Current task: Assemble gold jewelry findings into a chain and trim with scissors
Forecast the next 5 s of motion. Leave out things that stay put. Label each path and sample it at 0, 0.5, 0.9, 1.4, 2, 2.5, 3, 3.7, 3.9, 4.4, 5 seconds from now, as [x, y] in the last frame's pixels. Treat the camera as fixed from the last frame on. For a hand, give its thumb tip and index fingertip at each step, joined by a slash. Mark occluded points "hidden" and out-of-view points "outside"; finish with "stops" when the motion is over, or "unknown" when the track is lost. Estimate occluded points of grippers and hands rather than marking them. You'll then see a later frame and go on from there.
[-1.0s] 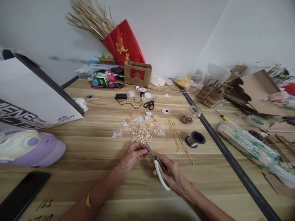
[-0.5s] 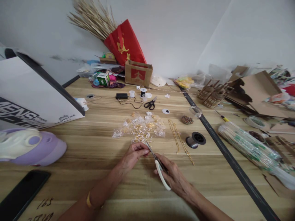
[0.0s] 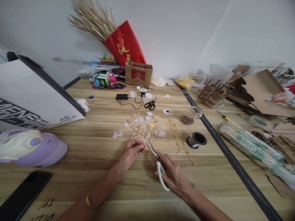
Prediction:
white-handled scissors: [159, 165] [163, 159] [162, 159] [163, 158] [162, 158] [161, 159] [161, 159] [161, 159] [161, 159] [161, 160] [154, 180]
right hand: [158, 171]/[156, 154] [163, 163]/[159, 150] [162, 164]/[159, 150] [163, 164]/[159, 150] [162, 164]/[158, 151] [162, 163]/[158, 151] [162, 163]/[158, 152] [163, 163]/[158, 153] [163, 163]/[158, 153] [163, 163]/[157, 153] [157, 184]/[152, 179]

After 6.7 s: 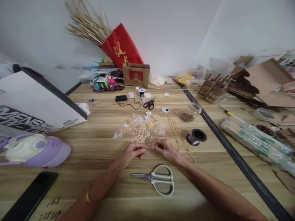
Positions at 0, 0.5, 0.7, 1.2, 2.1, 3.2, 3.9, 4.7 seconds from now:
left hand: [146, 151]/[148, 150] [148, 151]/[146, 152] [148, 150]/[146, 152] [147, 150]/[147, 151] [148, 150]/[148, 152] [147, 147]/[145, 150] [148, 151]/[147, 152] [147, 154]/[145, 156]
right hand: [151, 147]/[153, 151] [150, 147]/[153, 152] [149, 148]/[151, 152] [149, 148]/[152, 152] [149, 148]/[150, 150] [150, 149]/[149, 150] [148, 150]/[150, 151] [156, 153]/[156, 154]

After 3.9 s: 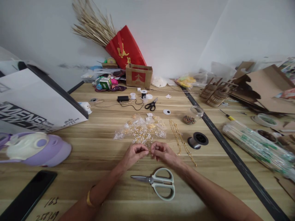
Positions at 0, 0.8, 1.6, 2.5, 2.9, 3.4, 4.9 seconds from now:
short thin gold chain: [150, 152] [151, 153] [151, 158] [153, 157] [152, 157] [152, 156] [150, 157]
left hand: [150, 153]/[148, 154] [148, 156]/[146, 158] [145, 160]/[145, 162] [149, 158]/[151, 161] [149, 159]/[149, 162] [149, 158]/[150, 160] [143, 162]/[148, 160]
right hand: [150, 151]/[151, 153] [157, 155]/[157, 157] [159, 159]/[160, 160] [161, 157]/[162, 158] [160, 155]/[161, 156] [164, 164]/[157, 159] [163, 165]/[156, 155]

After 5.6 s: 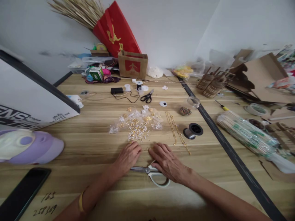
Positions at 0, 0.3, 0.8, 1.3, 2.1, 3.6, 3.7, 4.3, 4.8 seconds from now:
left hand: [141, 150]/[140, 154] [140, 150]/[140, 154] [140, 150]/[139, 153] [140, 150]/[140, 153] [145, 157]/[150, 152] [145, 150]/[147, 149] [145, 150]/[147, 150] [147, 150]/[146, 152] [147, 147]/[148, 150]
right hand: [152, 164]/[149, 152] [152, 164]/[149, 152] [156, 161]/[152, 150] [158, 160]/[155, 149] [158, 160]/[156, 150] [160, 153]/[158, 151] [160, 151]/[158, 151] [157, 150]/[158, 151] [158, 147]/[158, 151]

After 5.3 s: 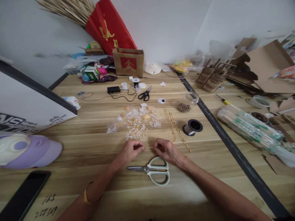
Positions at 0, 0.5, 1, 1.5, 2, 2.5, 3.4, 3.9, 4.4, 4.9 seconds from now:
left hand: [145, 148]/[145, 151] [146, 149]/[144, 153] [145, 150]/[144, 153] [139, 150]/[140, 152] [146, 151]/[147, 153] [143, 149]/[145, 150] [137, 150]/[138, 152] [137, 149]/[137, 153] [130, 141]/[131, 143] [128, 139]/[129, 140]
right hand: [156, 149]/[155, 150] [155, 149]/[153, 151] [156, 149]/[153, 151] [154, 149]/[154, 150] [154, 150]/[154, 151] [156, 147]/[156, 149] [159, 147]/[160, 149] [160, 147]/[161, 149] [161, 144]/[163, 146] [157, 141]/[157, 143]

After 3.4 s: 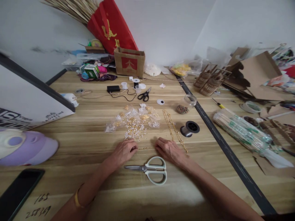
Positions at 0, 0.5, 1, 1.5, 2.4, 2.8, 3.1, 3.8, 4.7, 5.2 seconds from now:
left hand: [136, 149]/[136, 152] [135, 149]/[136, 152] [129, 141]/[130, 142] [126, 138]/[127, 139] [127, 134]/[129, 134] [130, 133]/[132, 133] [129, 131]/[132, 132] [130, 132]/[133, 133] [137, 131]/[137, 133] [135, 131]/[137, 133]
right hand: [157, 147]/[158, 149] [159, 147]/[159, 149] [160, 144]/[161, 146] [156, 141]/[155, 143] [154, 135]/[159, 141] stops

